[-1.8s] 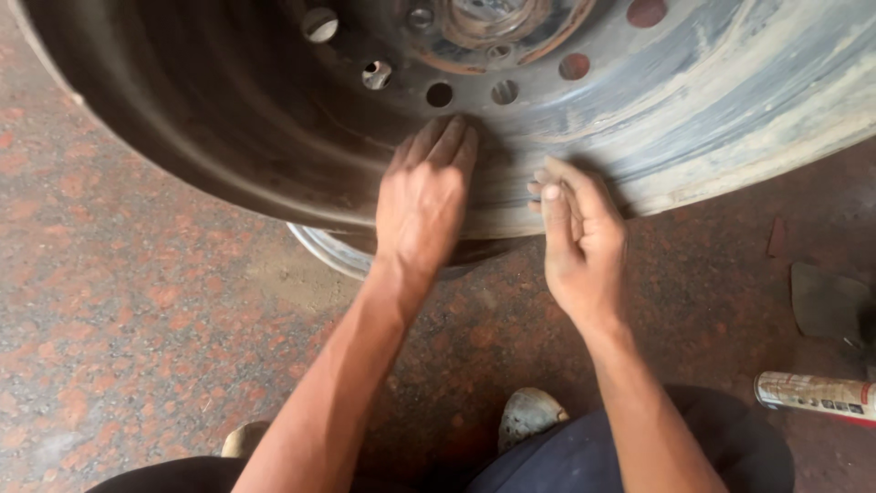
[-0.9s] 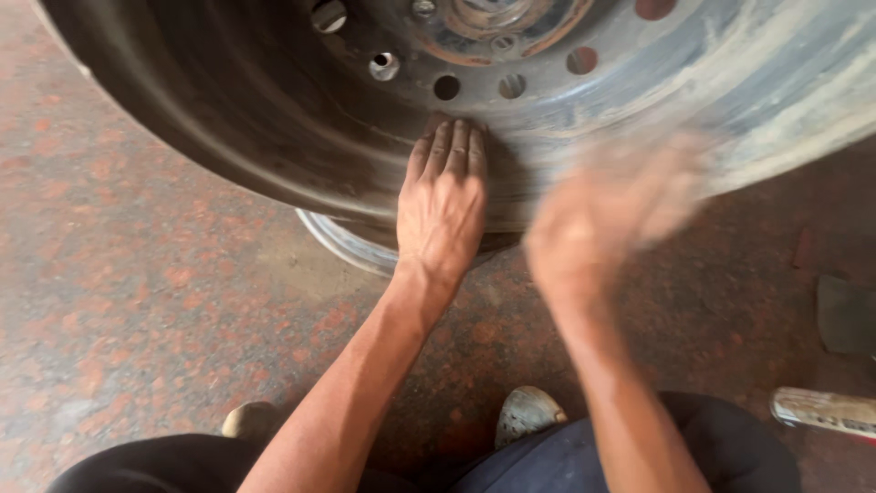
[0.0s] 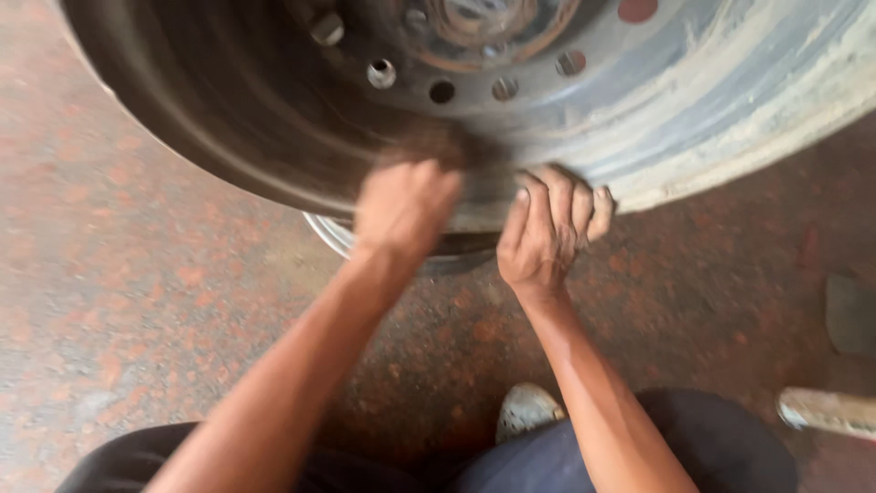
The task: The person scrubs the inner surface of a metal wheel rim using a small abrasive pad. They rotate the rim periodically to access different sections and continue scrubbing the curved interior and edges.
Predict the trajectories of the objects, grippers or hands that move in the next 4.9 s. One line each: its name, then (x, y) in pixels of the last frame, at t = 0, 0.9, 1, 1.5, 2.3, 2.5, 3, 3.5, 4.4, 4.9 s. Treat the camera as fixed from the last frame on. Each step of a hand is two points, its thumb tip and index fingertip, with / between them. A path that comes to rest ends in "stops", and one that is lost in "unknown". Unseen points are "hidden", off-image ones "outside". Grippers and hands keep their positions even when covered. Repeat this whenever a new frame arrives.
steel wheel rim with round holes: (486, 62) (485, 51) (486, 49) (478, 51) (491, 47) (492, 44) (483, 39) (483, 39) (488, 31) (482, 36)
left hand: (435, 197)/(435, 198) (487, 178)/(488, 183) (457, 184)/(459, 189) (460, 168)/(454, 173) (502, 182)/(500, 170) (452, 168)/(458, 142) (415, 178)/(406, 137) (449, 172)/(436, 127) (477, 172)/(476, 118) (447, 176)/(446, 123)
right hand: (522, 191)/(521, 177) (520, 199)/(515, 186) (520, 201)/(515, 188) (506, 207)/(518, 191) (503, 219)/(505, 205) (503, 215)/(502, 201) (499, 212)/(495, 206) (501, 214)/(497, 208) (500, 216)/(499, 205) (499, 215)/(494, 209)

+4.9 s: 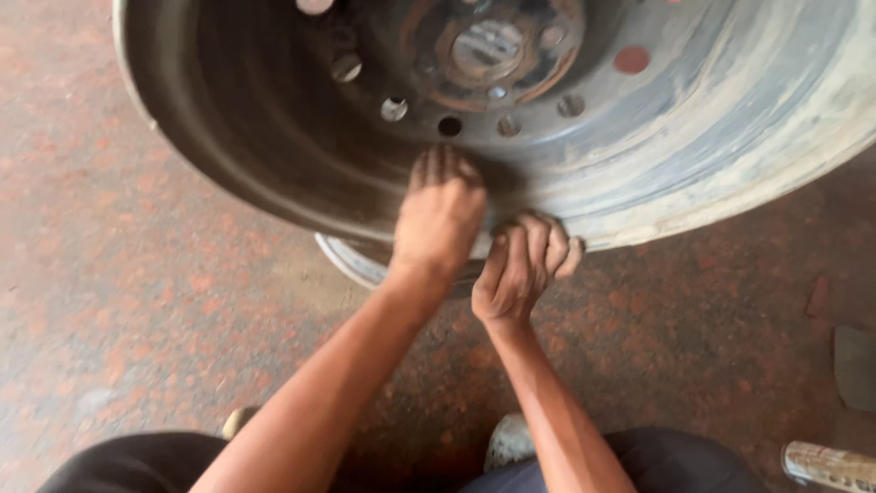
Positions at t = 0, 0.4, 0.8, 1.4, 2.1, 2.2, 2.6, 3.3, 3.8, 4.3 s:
steel wheel rim with round holes: (493, 82) (499, 77) (501, 75) (498, 76) (500, 77) (491, 84) (507, 81) (510, 92) stops
left hand: (456, 204)/(457, 156) (450, 202)/(448, 160) (439, 208)/(433, 170) (396, 193)/(399, 150) (472, 218)/(467, 169) (472, 215)/(478, 168) (531, 219)/(529, 170) (506, 234)/(507, 208) (532, 219)/(539, 220) (584, 220)/(594, 183)
right hand: (501, 242)/(497, 237) (499, 235)/(495, 230) (499, 238)/(496, 233) (498, 235)/(493, 233) (498, 237)/(501, 218) (528, 239)/(529, 222) (651, 218)/(699, 208) (634, 227)/(691, 213) (629, 236)/(697, 232) (628, 240)/(648, 215)

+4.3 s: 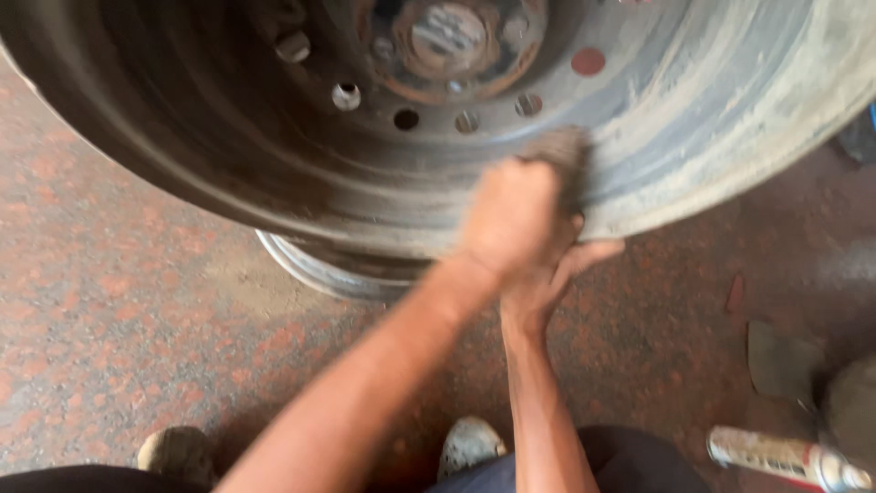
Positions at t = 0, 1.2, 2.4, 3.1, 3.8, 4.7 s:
steel wheel rim with round holes: (454, 75) (465, 89) (433, 78) (454, 61) (451, 53) (473, 41)
small red and green abrasive pad: hidden (464, 292) (499, 189) hidden hidden (463, 221)
left hand: (532, 214)/(541, 177) (437, 286)/(443, 267) (264, 222)/(177, 183) (225, 192)/(209, 176) (215, 192)/(216, 193) (202, 145)/(196, 152)
right hand: (574, 234)/(592, 210) (459, 297)/(459, 267) (491, 193)/(495, 193) (429, 213)/(432, 221) (411, 205)/(405, 214) (456, 221)/(451, 194)

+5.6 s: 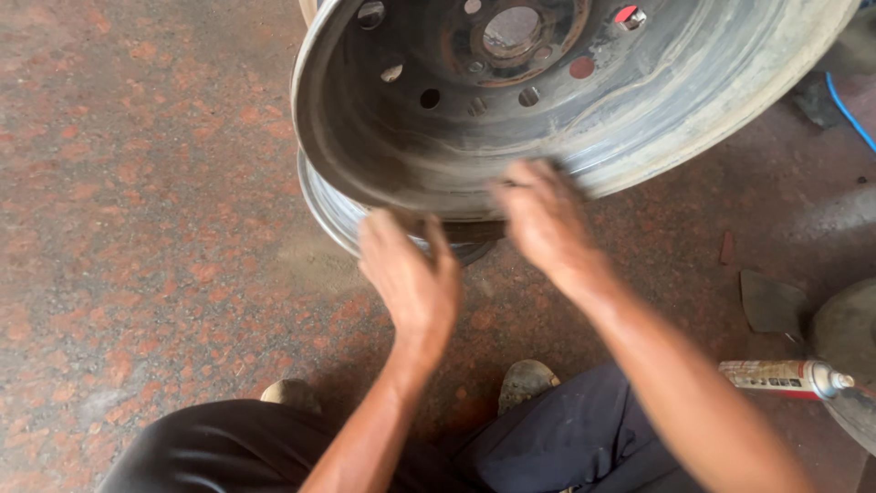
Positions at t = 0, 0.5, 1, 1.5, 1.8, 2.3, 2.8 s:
steel wheel rim with round holes: (541, 66) (531, 66) (528, 78) (553, 138) (520, 225) (504, 236) (486, 220)
small red and green abrasive pad: (512, 183) (524, 205) (690, 159) hidden hidden hidden hidden
left hand: (426, 220)/(408, 218) (403, 195)/(384, 174) outside (157, 207)/(301, 295) (166, 386)/(300, 427) (82, 379)/(250, 400) (50, 384)/(250, 375)
right hand: (516, 197)/(505, 190) (520, 210)/(510, 198) (733, 133)/(723, 90) (684, 209)/(667, 194) (637, 242)/(609, 234) (618, 232)/(589, 223) (611, 224)/(577, 216)

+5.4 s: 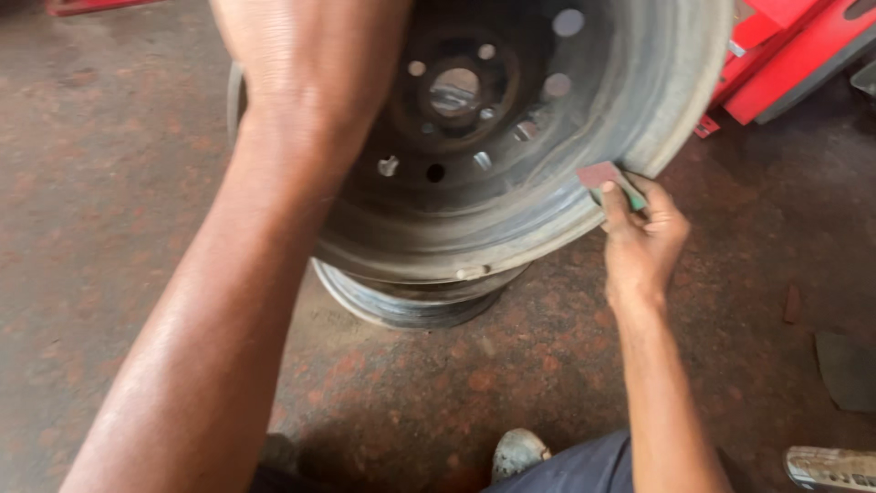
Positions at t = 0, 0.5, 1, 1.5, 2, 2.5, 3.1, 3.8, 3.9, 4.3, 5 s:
steel wheel rim with round holes: (479, 110) (493, 95) (470, 93) (484, 102) (426, 104) (493, 126) (541, 131) (543, 134) (541, 131) (547, 134) (499, 145)
small red and green abrasive pad: (610, 185) (607, 188) (641, 131) (648, 173) (634, 191) (612, 258) (545, 235) (538, 231) (543, 233) (495, 245) (520, 228)
right hand: (605, 186)/(613, 173) (607, 189)/(613, 176) (642, 136)/(654, 135) (653, 172)/(664, 174) (636, 194)/(646, 206) (583, 248)/(597, 240) (548, 252)/(540, 224) (517, 243)/(510, 228) (540, 241)/(537, 219) (506, 246)/(496, 225) (604, 228)/(607, 205)

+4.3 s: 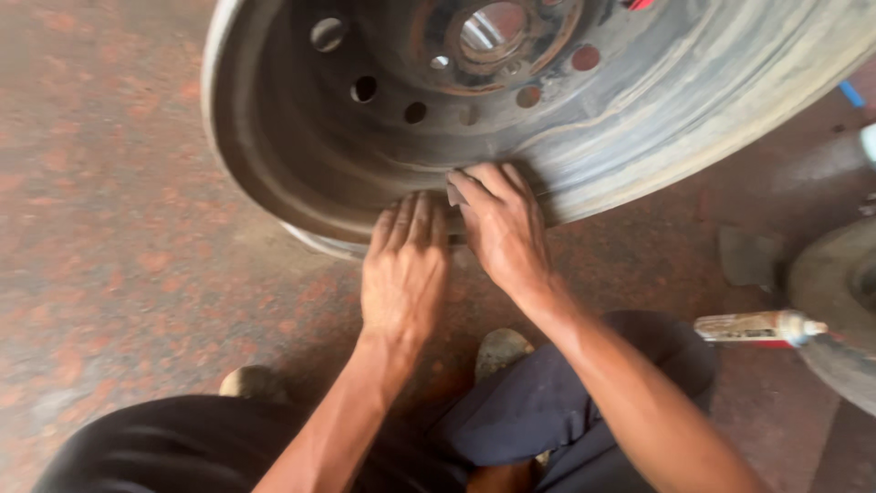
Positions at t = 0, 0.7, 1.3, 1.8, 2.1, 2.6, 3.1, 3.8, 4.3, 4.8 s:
steel wheel rim with round holes: (513, 66) (461, 79) (459, 89) (462, 82) (451, 86) (459, 81) (458, 82) (458, 89) stops
small red and green abrasive pad: (460, 190) (486, 171) (475, 176) (465, 179) (461, 183) hidden hidden hidden hidden hidden
left hand: (414, 242)/(426, 192) (464, 232)/(486, 173) (482, 210)/(504, 167) (441, 216)/(460, 175) (434, 222)/(453, 178) (402, 220)/(407, 195) (439, 214)/(462, 187) (464, 201)/(490, 172) (457, 213)/(470, 188) (470, 208)/(492, 173)
right hand: (471, 190)/(460, 169) (574, 166)/(578, 143) (617, 174)/(715, 160) (535, 235)/(534, 168) (538, 223)/(539, 156) (535, 226)/(539, 153) (537, 222)/(535, 159) (534, 219)/(534, 158) (536, 222)/(547, 170) (532, 210)/(547, 183)

